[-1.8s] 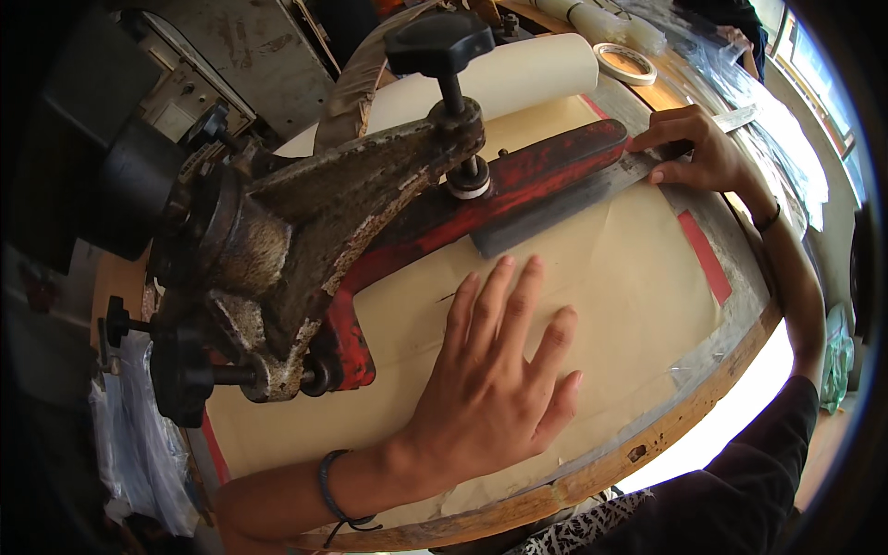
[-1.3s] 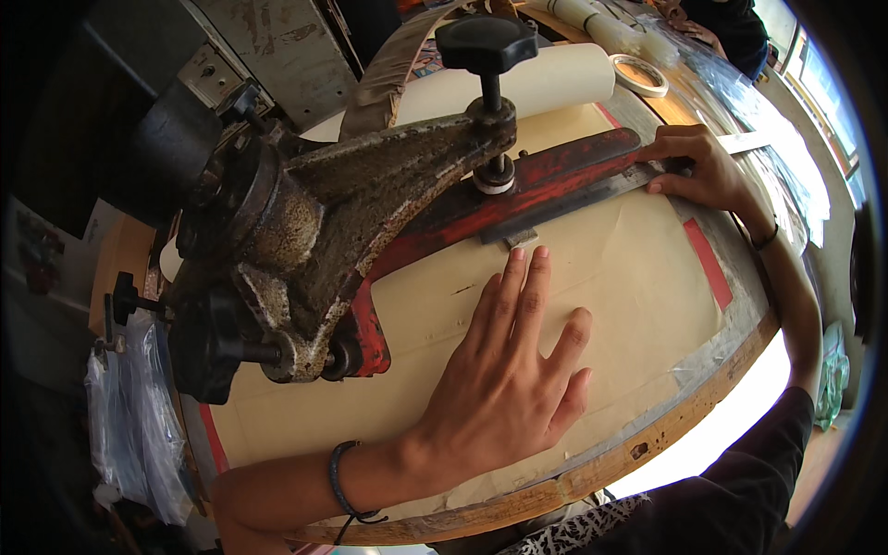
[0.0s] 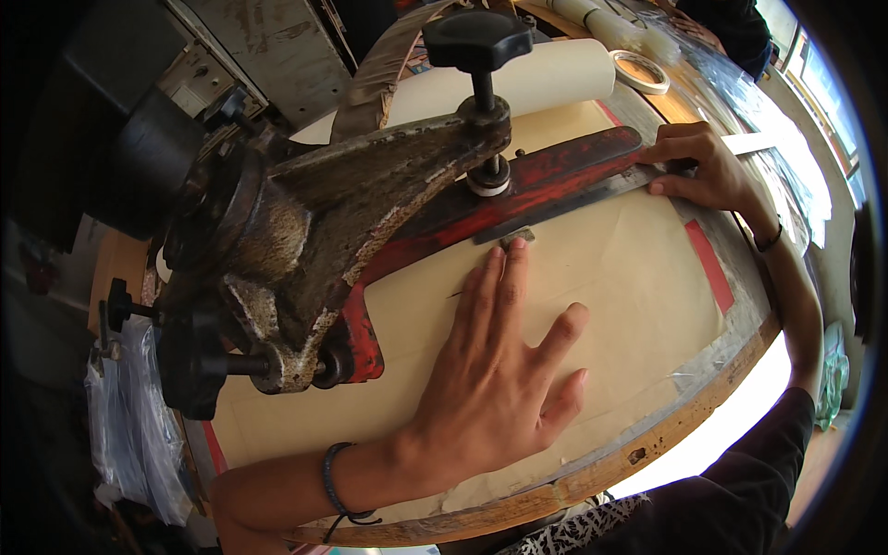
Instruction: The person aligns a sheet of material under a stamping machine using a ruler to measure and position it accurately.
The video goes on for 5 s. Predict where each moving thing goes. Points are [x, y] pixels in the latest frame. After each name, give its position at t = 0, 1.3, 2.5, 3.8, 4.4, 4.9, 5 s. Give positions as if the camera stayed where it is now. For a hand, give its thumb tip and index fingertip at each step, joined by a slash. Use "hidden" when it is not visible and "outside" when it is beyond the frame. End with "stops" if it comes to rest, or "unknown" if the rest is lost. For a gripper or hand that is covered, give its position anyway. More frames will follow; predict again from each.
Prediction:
left hand: [574, 372]/[580, 306] [569, 370]/[568, 297] [569, 369]/[570, 295] [565, 377]/[561, 298] [545, 384]/[548, 303] stops
right hand: [652, 192]/[636, 153] [657, 199]/[640, 162] [658, 194]/[641, 157] [573, 294]/[553, 232] [570, 297]/[540, 228] stops

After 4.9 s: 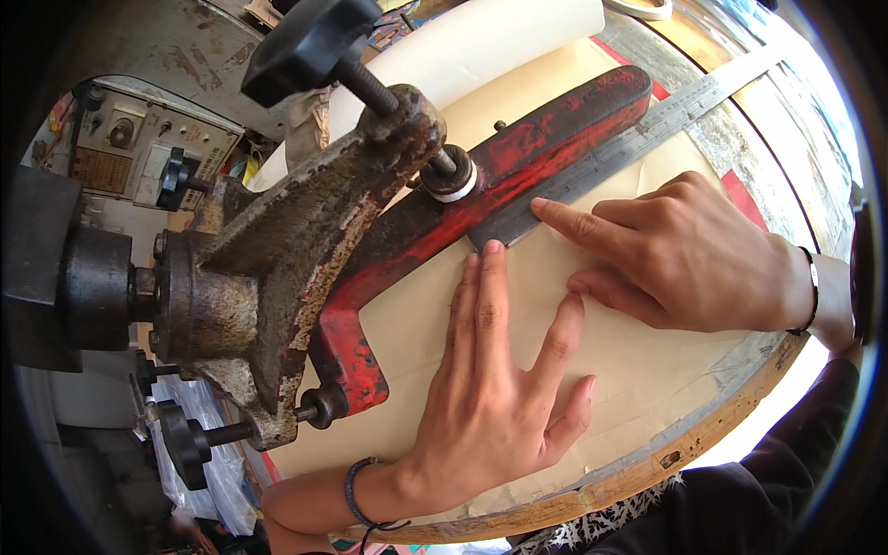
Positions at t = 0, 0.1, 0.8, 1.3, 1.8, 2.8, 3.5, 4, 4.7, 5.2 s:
long steel ruler: [648, 132] [647, 130] [649, 130] [648, 130] [649, 129] [647, 125] [651, 126] [649, 123] [654, 113] [664, 98]
right hand: [594, 280]/[549, 204] [593, 279]/[548, 204] [592, 285]/[549, 202] [602, 285]/[570, 229] [596, 284]/[560, 227] [591, 284]/[552, 229] [610, 270]/[573, 194] [588, 243]/[572, 172] [593, 306]/[577, 191] [591, 318]/[568, 165]

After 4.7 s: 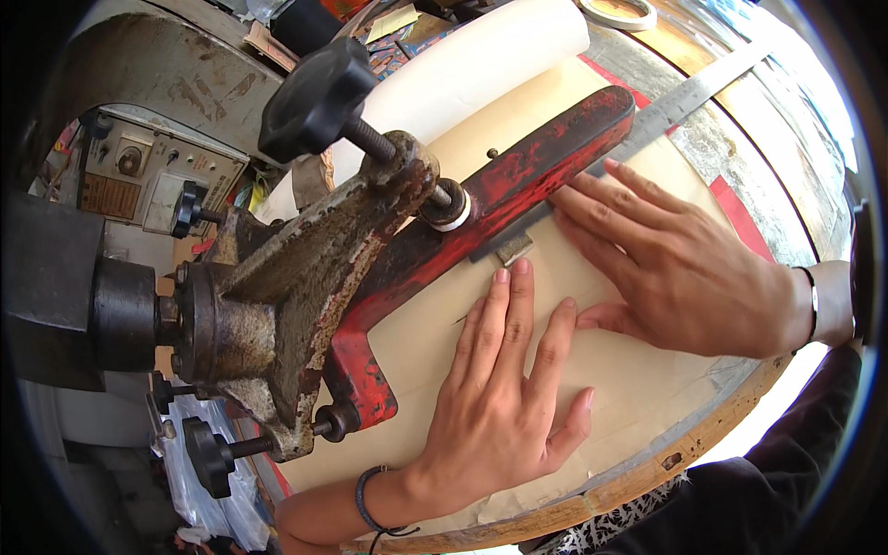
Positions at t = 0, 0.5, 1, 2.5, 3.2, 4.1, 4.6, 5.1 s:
long steel ruler: [638, 130] [646, 116] [641, 131] [638, 137] [643, 132] [622, 142] [627, 131] [632, 136]
left hand: [580, 390]/[560, 299] [580, 387]/[560, 296] [577, 380]/[550, 297] [582, 374]/[542, 286] [581, 366]/[548, 276] [568, 351]/[546, 263] [561, 354]/[533, 270] [569, 354]/[539, 270]
right hand: [589, 319]/[568, 211] [586, 331]/[558, 187] [568, 332]/[540, 222] [574, 320]/[545, 229] [616, 278]/[596, 235] [658, 159]/[640, 132] [645, 138]/[631, 106] [648, 143]/[625, 111]

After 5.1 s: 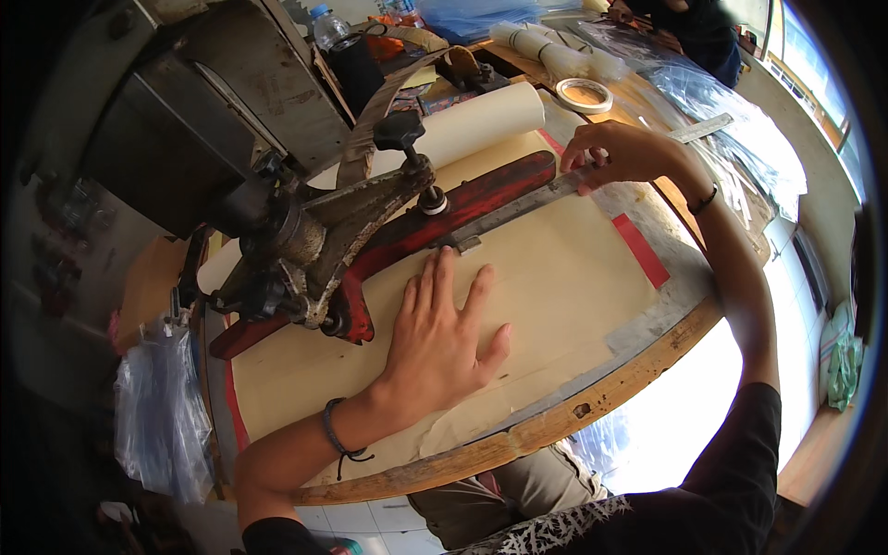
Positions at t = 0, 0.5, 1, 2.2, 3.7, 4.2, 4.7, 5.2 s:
long steel ruler: [562, 186] [564, 184] [551, 193] [551, 191] [555, 197] [549, 197] [544, 200] [549, 193]
right hand: [579, 194]/[568, 172] [583, 196]/[569, 173] [560, 187]/[579, 173] [562, 203]/[561, 174] [564, 210]/[560, 180] [563, 208]/[558, 179] [557, 210]/[556, 181] [552, 212]/[551, 182]

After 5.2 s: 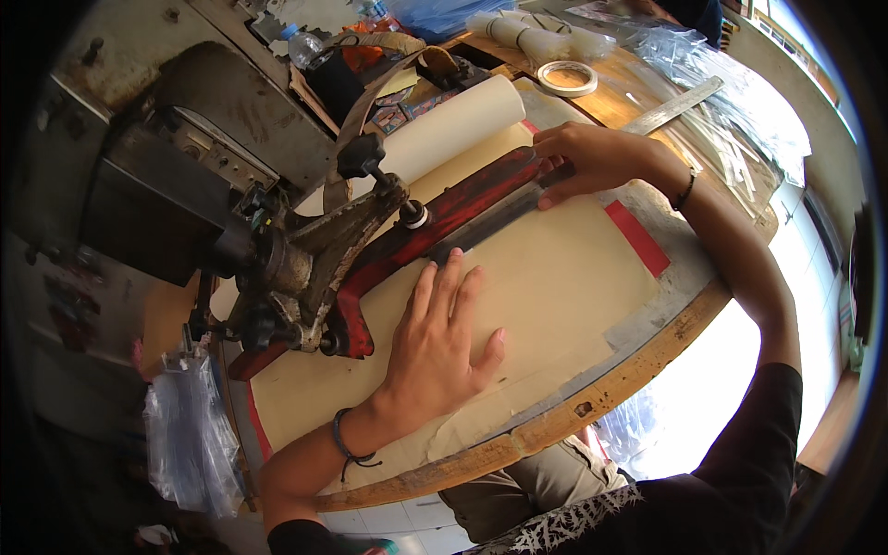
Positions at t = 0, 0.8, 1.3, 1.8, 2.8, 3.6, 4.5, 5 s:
long steel ruler: [538, 190] [541, 192] [560, 179] [597, 158] hidden hidden [619, 145] [507, 202]
small grey metal block: hidden hidden [193, 358] [193, 358] hidden hidden hidden [182, 317]
left hand: [495, 336]/[477, 269] [501, 311]/[480, 258] [535, 288]/[492, 254] [549, 273]/[526, 251] [541, 269]/[505, 248] [535, 274]/[497, 246] [539, 275]/[514, 255] [539, 269]/[498, 246]
right hand: [544, 209]/[542, 177] [542, 214]/[536, 185] [565, 157]/[567, 135] [238, 390]/[200, 373] [224, 324]/[217, 321] [199, 309]/[172, 300] [228, 335]/[201, 311] [203, 329]/[178, 299]

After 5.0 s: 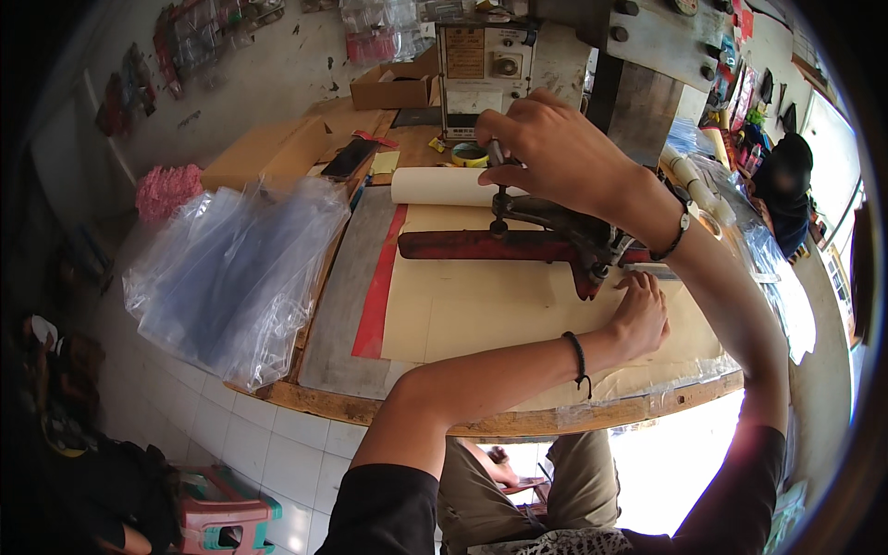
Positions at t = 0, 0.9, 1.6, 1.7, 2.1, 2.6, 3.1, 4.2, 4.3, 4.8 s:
long steel ruler: [666, 269] [738, 276] [667, 275] [673, 274] [695, 273] [687, 274] [692, 275] [678, 275] stops
small grey metal block: [495, 153] [504, 173] [522, 182] [566, 207] [745, 195] [710, 237] hidden hidden hidden hidden
left hand: [660, 318]/[641, 292] [661, 320]/[641, 296] [662, 317]/[640, 300] [663, 319]/[643, 297] [654, 324]/[643, 294] [646, 336]/[649, 295] [640, 335]/[636, 288] [649, 335]/[635, 288] unknown
right hand: [487, 178]/[489, 138] [494, 199]/[498, 163] [522, 211]/[514, 174] [560, 232]/[552, 192] [726, 210]/[731, 182] [698, 242]/[700, 228] [679, 268]/[674, 249] [673, 273]/[670, 253] stops

